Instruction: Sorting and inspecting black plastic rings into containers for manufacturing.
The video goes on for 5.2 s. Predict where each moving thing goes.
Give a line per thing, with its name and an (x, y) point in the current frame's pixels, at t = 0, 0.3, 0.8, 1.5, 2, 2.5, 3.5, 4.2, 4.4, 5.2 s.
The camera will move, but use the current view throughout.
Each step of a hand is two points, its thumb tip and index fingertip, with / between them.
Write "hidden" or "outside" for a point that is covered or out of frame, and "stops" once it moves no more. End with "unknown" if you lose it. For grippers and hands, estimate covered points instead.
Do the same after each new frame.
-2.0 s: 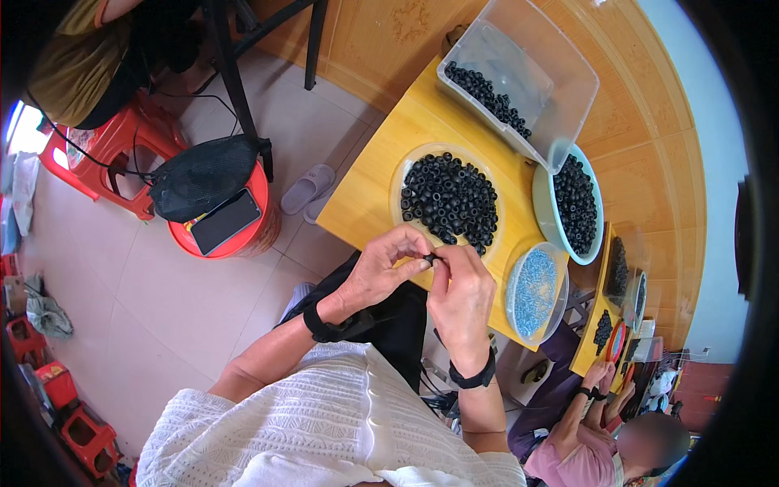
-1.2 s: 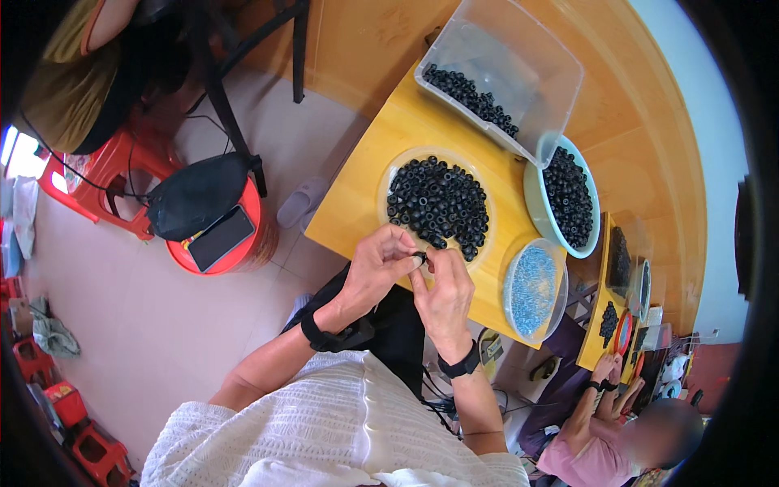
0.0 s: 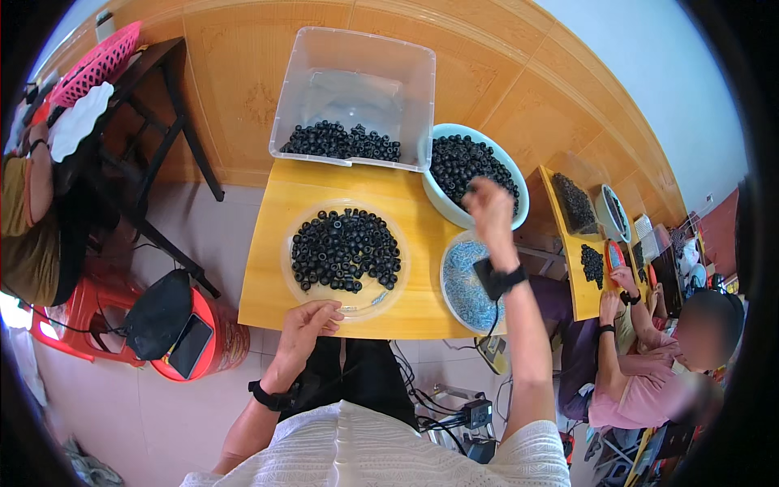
black plastic ring: hidden hidden (358, 286) (425, 238) hidden hidden hidden hidden hidden hidden
left hand: (328, 307)/(339, 305) (327, 310)/(336, 310) (324, 313)/(334, 311) (317, 309)/(326, 308) (315, 307)/(324, 308) (233, 357)/(203, 251) unknown
right hand: (469, 198)/(474, 185) (434, 232)/(432, 223) (359, 293)/(362, 281) (428, 244)/(428, 235) (500, 228)/(495, 199) unknown

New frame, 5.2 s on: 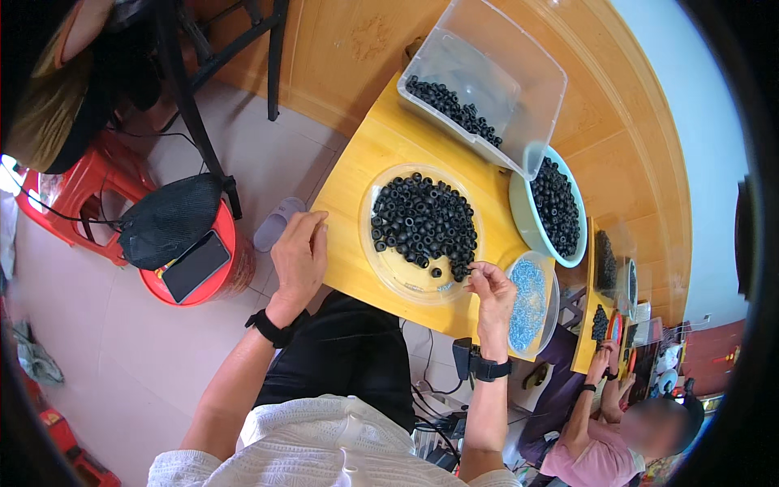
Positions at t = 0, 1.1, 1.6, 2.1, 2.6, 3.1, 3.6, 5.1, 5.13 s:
black plastic ring: (469, 272) (455, 259) (455, 260) (392, 327) (386, 322) (370, 325) (368, 327) hidden hidden
left hand: (323, 229)/(324, 217) (316, 218)/(316, 213) (315, 217)/(316, 212) (389, 331)/(389, 317) (367, 321)/(373, 312) (366, 322)/(372, 317) (363, 323)/(370, 316) (373, 335)/(379, 339) (372, 336)/(379, 339)
right hand: (473, 273)/(471, 267) (455, 264)/(459, 254) (463, 262)/(458, 256) (397, 332)/(392, 322) (417, 302)/(412, 294) (431, 286)/(426, 279) (409, 279)/(411, 275) (382, 348)/(387, 340) (382, 348)/(387, 341)

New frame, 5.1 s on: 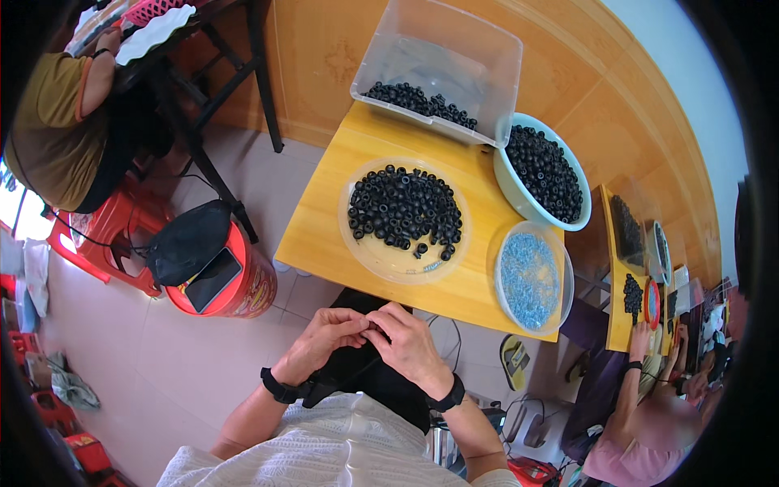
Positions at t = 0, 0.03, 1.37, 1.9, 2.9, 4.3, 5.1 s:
black plastic ring: hidden hidden (372, 319) (375, 317) (359, 310) (388, 309) (386, 314)
left hand: (361, 320)/(370, 324) (361, 321)/(369, 324) (367, 323)/(371, 308) (371, 321)/(376, 310) (353, 312)/(357, 301) (380, 313)/(381, 300) (381, 315)/(383, 304)
right hand: (369, 330)/(373, 321) (369, 331)/(372, 323) (382, 325)/(382, 316) (381, 328)/(383, 319) (424, 261)/(417, 253) (400, 313)/(395, 300) (400, 314)/(395, 303)

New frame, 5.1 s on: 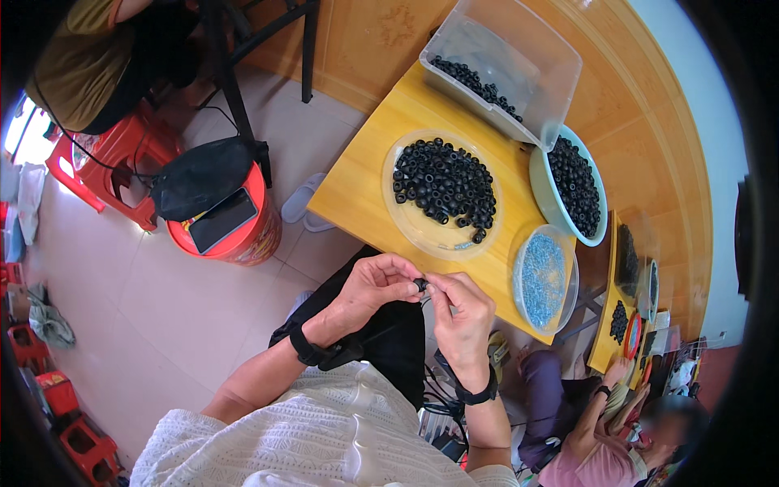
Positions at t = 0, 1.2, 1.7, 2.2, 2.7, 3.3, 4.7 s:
black plastic ring: (420, 285) (422, 273) (418, 289) (532, 242) (608, 203) hidden hidden
left hand: (413, 285)/(417, 274) (417, 275)/(417, 268) (413, 286)/(419, 285) (419, 292)/(424, 293) (420, 294)/(421, 292) (411, 300)/(416, 302) (418, 273)/(425, 260)
right hand: (434, 288)/(432, 276) (417, 283)/(429, 272) (417, 292)/(426, 288) (422, 306)/(431, 300) (599, 214)/(607, 205) (490, 252)/(489, 244) (432, 275)/(432, 270)

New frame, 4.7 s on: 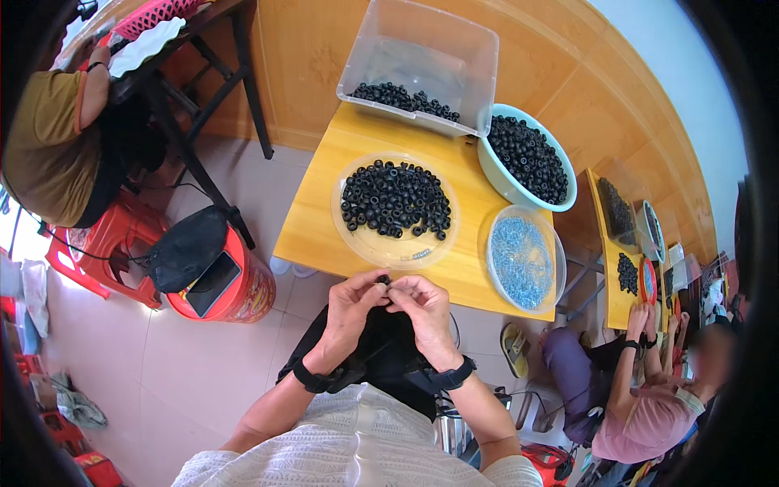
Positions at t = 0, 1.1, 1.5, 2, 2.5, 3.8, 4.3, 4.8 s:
black plastic ring: (383, 281) (370, 289) (363, 288) (370, 295) (376, 302) hidden (365, 311) (380, 309)
left hand: (385, 289)/(390, 275) (365, 290)/(376, 282) (360, 288)/(369, 277) (372, 298)/(379, 303) (370, 304)/(374, 313) (367, 315)/(378, 306) (361, 312)/(381, 299) (376, 314)/(376, 301)
right hand: (397, 287)/(397, 283) (418, 239)/(418, 236) (384, 268)/(383, 257) (381, 293)/(377, 280) (380, 311)/(375, 293) (391, 313)/(397, 310) (393, 307)/(390, 299) (392, 314)/(389, 307)

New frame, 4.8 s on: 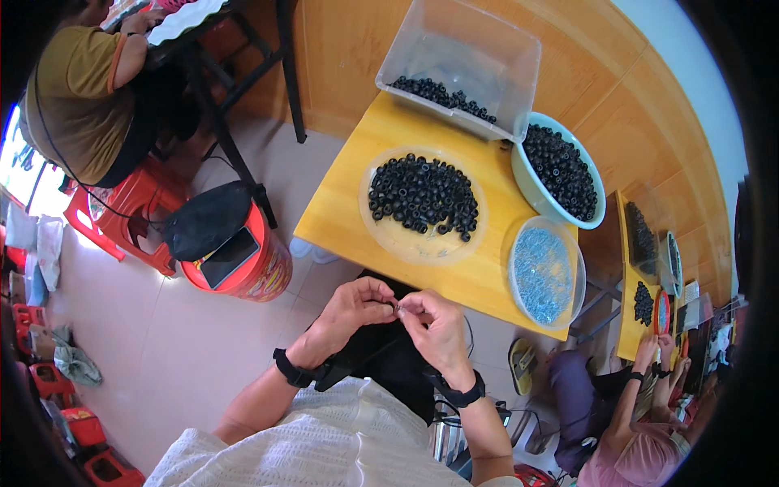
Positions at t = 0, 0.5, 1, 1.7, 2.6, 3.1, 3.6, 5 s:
black plastic ring: (393, 304) (396, 312) (401, 283) (349, 226) (351, 231) (349, 228) (352, 225) (353, 205)
left hand: (389, 309)/(391, 296) (391, 313)/(397, 303) (395, 285)/(403, 275) (341, 226)/(347, 217) (344, 232)/(351, 224) (343, 229)/(349, 220) (345, 227)/(350, 217) (345, 204)/(353, 196)
right hand: (405, 311)/(402, 304) (403, 316)/(405, 308) (412, 293)/(411, 278) (479, 104)/(478, 98) (462, 105)/(467, 106) (467, 105)/(466, 103) (475, 101)/(477, 101) (428, 231)/(423, 226)

